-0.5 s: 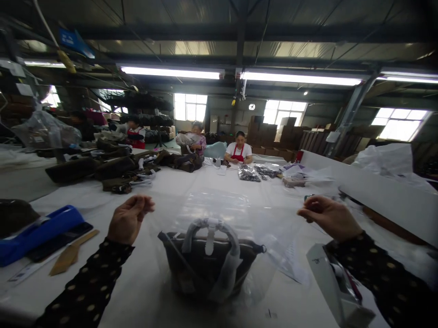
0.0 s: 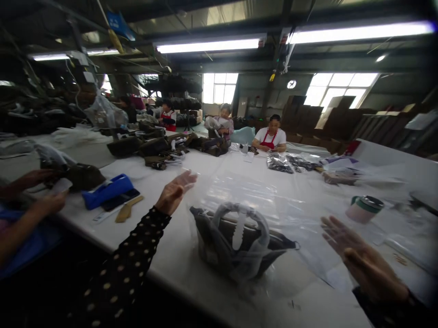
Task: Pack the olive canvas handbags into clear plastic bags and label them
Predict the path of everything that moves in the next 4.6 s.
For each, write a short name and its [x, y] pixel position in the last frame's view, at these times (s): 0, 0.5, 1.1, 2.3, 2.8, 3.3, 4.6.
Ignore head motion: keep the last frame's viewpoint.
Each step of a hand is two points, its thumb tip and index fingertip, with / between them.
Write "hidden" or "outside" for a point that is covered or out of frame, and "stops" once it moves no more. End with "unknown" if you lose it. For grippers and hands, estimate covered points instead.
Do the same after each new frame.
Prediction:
olive canvas handbag: [236, 246] [240, 218] [240, 227] [242, 233] [239, 232] [237, 227] [240, 235]
clear plastic bag: [241, 230] [244, 199] [241, 245] [246, 256] [243, 251] [241, 244] [245, 255]
left hand: [183, 187]/[190, 176] [200, 151]/[202, 159] [197, 267]/[200, 270] [233, 246]/[234, 239] [239, 249]/[238, 234] [240, 249]/[239, 232] [237, 254]/[234, 237]

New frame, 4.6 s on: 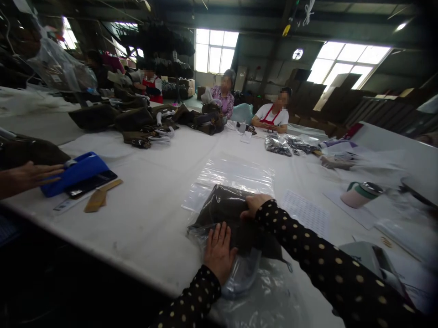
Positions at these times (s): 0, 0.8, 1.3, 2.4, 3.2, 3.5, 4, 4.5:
olive canvas handbag: [236, 223] [246, 228] [245, 239] [242, 240] [242, 238] [240, 239] [241, 237] [244, 243]
clear plastic bag: [241, 246] [242, 242] [237, 255] [236, 257] [236, 255] [236, 253] [236, 250] [240, 252]
left hand: [233, 245]/[230, 227] [217, 304]/[222, 300] [185, 296]/[191, 298] [227, 240]/[224, 243] [225, 233]/[221, 236] [215, 251]/[221, 239] [222, 259]/[216, 236] [223, 265]/[226, 243]

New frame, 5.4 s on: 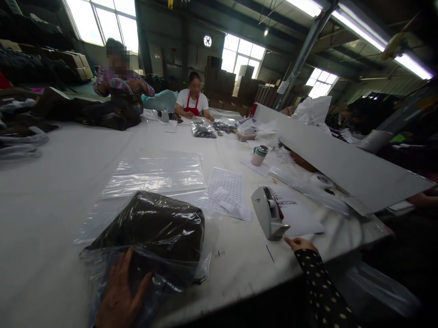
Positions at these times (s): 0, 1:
olive canvas handbag: [152, 237] [150, 260]
clear plastic bag: [147, 251] [148, 268]
right hand: [285, 242]/[296, 249] [140, 232]/[142, 215]

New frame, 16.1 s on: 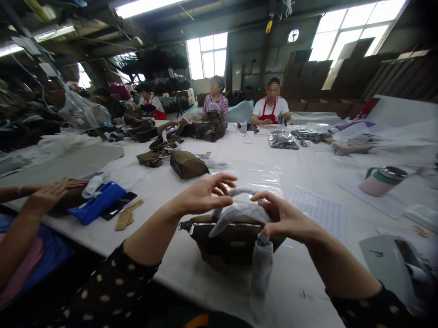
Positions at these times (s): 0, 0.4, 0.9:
left hand: [234, 196]/[238, 179] [247, 230]/[261, 204] [234, 212]/[245, 191]
right hand: [262, 229]/[252, 202] [262, 215]/[262, 198] [261, 231]/[251, 211]

